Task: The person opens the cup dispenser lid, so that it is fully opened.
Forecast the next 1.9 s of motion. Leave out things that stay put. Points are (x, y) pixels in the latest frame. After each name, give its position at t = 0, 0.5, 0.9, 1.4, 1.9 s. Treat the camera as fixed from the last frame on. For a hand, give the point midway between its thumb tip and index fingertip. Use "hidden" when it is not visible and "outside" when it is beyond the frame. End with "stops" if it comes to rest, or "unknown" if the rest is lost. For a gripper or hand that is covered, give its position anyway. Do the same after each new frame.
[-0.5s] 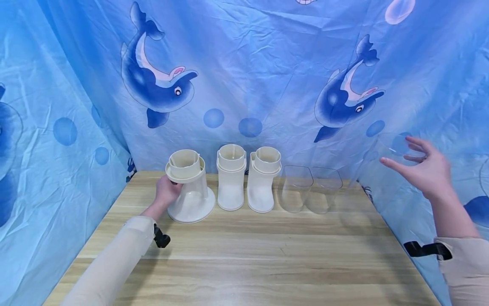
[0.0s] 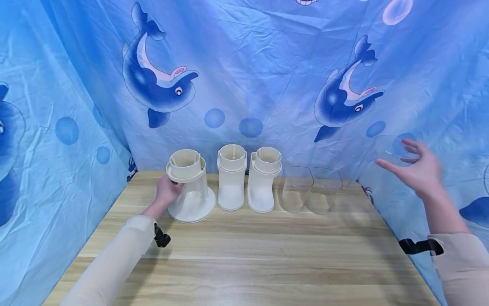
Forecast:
tall clear cylindrical dispenser cover: (375, 182) (373, 183) (367, 184) (365, 183) (361, 181)
right hand: (393, 148) (388, 153) (381, 157) (378, 158) (371, 158)

